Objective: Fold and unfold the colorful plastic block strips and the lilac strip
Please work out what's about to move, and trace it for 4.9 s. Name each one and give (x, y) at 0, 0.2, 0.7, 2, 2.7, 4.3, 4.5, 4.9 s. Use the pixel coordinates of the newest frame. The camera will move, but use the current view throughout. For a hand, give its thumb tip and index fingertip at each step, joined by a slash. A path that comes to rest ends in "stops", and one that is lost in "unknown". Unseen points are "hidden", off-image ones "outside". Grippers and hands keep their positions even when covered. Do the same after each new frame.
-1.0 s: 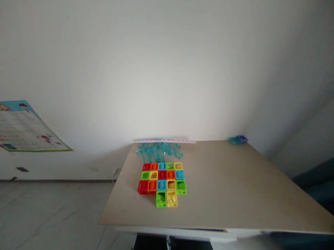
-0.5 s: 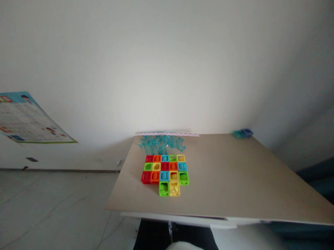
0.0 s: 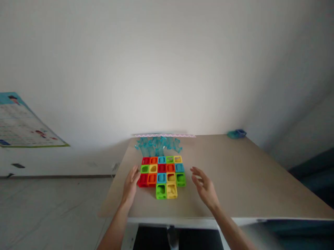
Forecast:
multicolored plastic block mat: (166, 174) (167, 175) (175, 186) (173, 182) (173, 184) (174, 171) stops
red plastic block: (146, 160) (146, 162) (152, 169) (152, 168) (152, 172) (144, 175) stops
red plastic block: (143, 180) (144, 181) (150, 192) (152, 191) (150, 192) (147, 191) (147, 191) (151, 190)
red plastic block: (162, 168) (163, 170) (171, 179) (171, 177) hidden (171, 171) stops
blue plastic block: (162, 160) (163, 161) (170, 169) (170, 168) hidden (170, 166) stops
blue plastic block: (180, 168) (181, 169) (190, 178) (188, 178) (192, 177) stops
blue plastic block: (162, 178) (163, 180) (171, 191) (171, 183) (172, 178) stops
orange plastic block: (152, 179) (153, 181) (161, 193) (160, 189) stops
left hand: (139, 172)/(138, 165) (148, 174)/(145, 165) (151, 188)/(149, 174) (151, 178)/(150, 169) (152, 169)/(152, 169) (144, 172)/(144, 169) stops
right hand: (194, 177)/(192, 170) (183, 175)/(183, 165) (194, 187)/(194, 176) (183, 178)/(179, 172) (154, 174)/(158, 164) (149, 196)/(151, 196) (149, 196)/(150, 196) (155, 181)/(153, 183)

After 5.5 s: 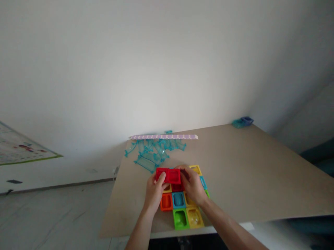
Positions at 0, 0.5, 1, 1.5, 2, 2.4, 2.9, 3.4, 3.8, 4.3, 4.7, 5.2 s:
multicolored plastic block mat: (185, 201) (185, 201) (185, 201) (185, 201) (185, 201) (185, 201) (185, 201) (185, 201) (185, 201) (181, 196) (181, 197) (184, 206)
red plastic block: (162, 176) (164, 175) (164, 176) (140, 188) (121, 200) (127, 190) stops
red plastic block: (175, 176) (176, 177) (177, 178) (151, 196) (133, 199) (136, 194) stops
red plastic block: (177, 187) (177, 187) (177, 187) (177, 187) (177, 187) (177, 187) (177, 187) (177, 187) (177, 187) (177, 187) (177, 187) (172, 181)
orange plastic block: (166, 201) (166, 201) (166, 201) (166, 201) (166, 201) (166, 201) (166, 201) (166, 201) (166, 201) (167, 198) (168, 195) (170, 190)
left hand: (165, 173)/(167, 172) (168, 175)/(169, 174) (169, 176)/(170, 173) (147, 194)/(132, 180) (131, 200)/(116, 194) (133, 198)/(115, 191) (163, 214)/(167, 208) (160, 214)/(166, 204) (169, 196)/(171, 182) (178, 191)/(174, 175) (179, 189)/(172, 175) (177, 191)/(166, 173)
right hand: (179, 172)/(175, 170) (173, 184)/(173, 169) (174, 184)/(173, 171) (180, 186)/(174, 168) (181, 183)/(174, 171) (186, 188)/(174, 172) (185, 187)/(173, 173) (193, 179)/(185, 174) (180, 187)/(176, 174) (184, 188)/(178, 173) (186, 189)/(178, 174) (178, 184)/(178, 182)

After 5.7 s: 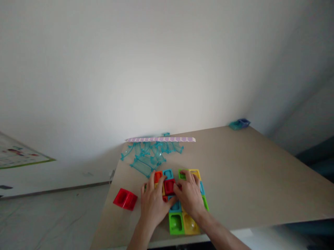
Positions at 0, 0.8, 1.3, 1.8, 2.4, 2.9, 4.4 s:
multicolored plastic block mat: (180, 214) (182, 205) (183, 202) stops
red plastic block: (121, 198) (121, 198) (121, 198) (117, 199) (177, 230) (176, 239) (176, 243)
red plastic block: (130, 201) (130, 201) (129, 205) (127, 209) outside outside outside
red plastic block: (169, 186) (174, 186) (182, 182) (185, 181) (174, 206) (181, 218) (170, 219)
left hand: (172, 194)/(165, 176) (173, 193)/(167, 177) (154, 199)/(150, 189) (123, 201)/(116, 199) (177, 226)/(176, 210) (175, 234)/(178, 219) (173, 226)/(175, 233)
right hand: (177, 183)/(175, 189) (180, 180)/(179, 187) (188, 174)/(185, 181) (195, 173)/(188, 179) (181, 211)/(186, 205) (186, 210)/(179, 204) (180, 216)/(171, 198)

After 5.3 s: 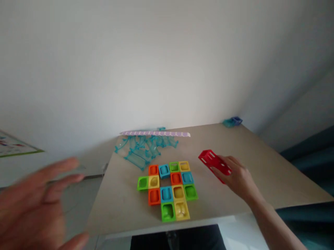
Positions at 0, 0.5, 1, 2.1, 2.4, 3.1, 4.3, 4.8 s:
red plastic block: (216, 163) (220, 155) (224, 157) stops
red plastic block: (225, 169) (227, 157) (235, 156) stops
blue plastic block: (164, 171) (164, 171) (164, 171) (168, 174) (166, 176) (184, 192) (158, 178) (155, 179)
blue plastic block: (187, 178) (187, 178) (187, 178) (187, 178) (187, 178) (188, 178) (176, 181) (170, 180)
right hand: (214, 167)/(215, 158) (221, 155)/(217, 149) (219, 167)/(209, 157) (173, 176)/(162, 164) (180, 174)/(173, 161) (188, 175)/(191, 182) (182, 175)/(181, 179) (167, 188)/(168, 176)

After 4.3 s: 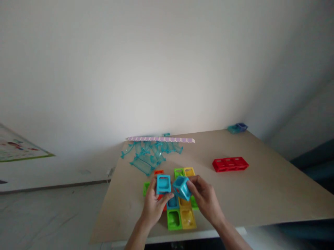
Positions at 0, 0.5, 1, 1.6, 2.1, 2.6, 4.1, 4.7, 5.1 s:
blue plastic block: (164, 184) (161, 185) (164, 186) (163, 186) (154, 181) hidden (153, 207) (158, 209) (159, 213)
blue plastic block: (182, 187) (176, 186) (177, 187) (176, 185) (166, 181) hidden (169, 203) (174, 211) (175, 213)
blue plastic block: (173, 202) (173, 202) (173, 202) (173, 202) (173, 202) (173, 196) (188, 202) (193, 215) (194, 215)
left hand: (172, 193)/(166, 178) (169, 192)/(163, 178) (172, 194)/(167, 182) (171, 194)/(166, 182) (160, 183)/(157, 179) unknown
right hand: (188, 181)/(187, 186) (173, 194)/(174, 182) (175, 194)/(176, 172) (174, 193)/(174, 177) (173, 202)/(167, 195) (175, 197)/(175, 197) (190, 211)/(185, 191) (183, 225)/(178, 201) (188, 225)/(180, 208)

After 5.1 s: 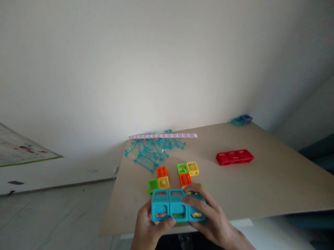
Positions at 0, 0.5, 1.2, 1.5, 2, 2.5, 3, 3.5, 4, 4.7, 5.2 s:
blue plastic block: (161, 206) (161, 207) (221, 179) (235, 179) (242, 181) stops
blue plastic block: (178, 206) (178, 207) (233, 180) (248, 179) hidden hidden hidden (257, 179) stops
blue plastic block: (196, 208) (196, 209) (236, 192) (250, 186) (272, 177) stops
orange plastic block: (168, 199) (168, 199) (168, 199) (168, 199) (168, 199) (168, 199) (168, 199) (168, 199) (160, 201) (149, 205) (159, 195)
left hand: (173, 217)/(168, 204) (175, 216)/(172, 208) (177, 210)/(177, 194) (174, 207)/(175, 199) (175, 206)/(177, 200) (176, 208)/(178, 201) (160, 202)/(164, 198) (160, 194)/(158, 182) (159, 197)/(150, 187) (143, 202)/(144, 196) (149, 192)/(151, 191)
right hand: (192, 218)/(183, 201) (191, 218)/(184, 201) (242, 185)/(224, 171) (259, 184)/(237, 165) (226, 163)/(226, 153) (234, 167)/(233, 156) (233, 174)/(230, 165) (201, 187)/(198, 177) (160, 199)/(153, 185) (169, 198)/(154, 187) (161, 209)/(156, 185)

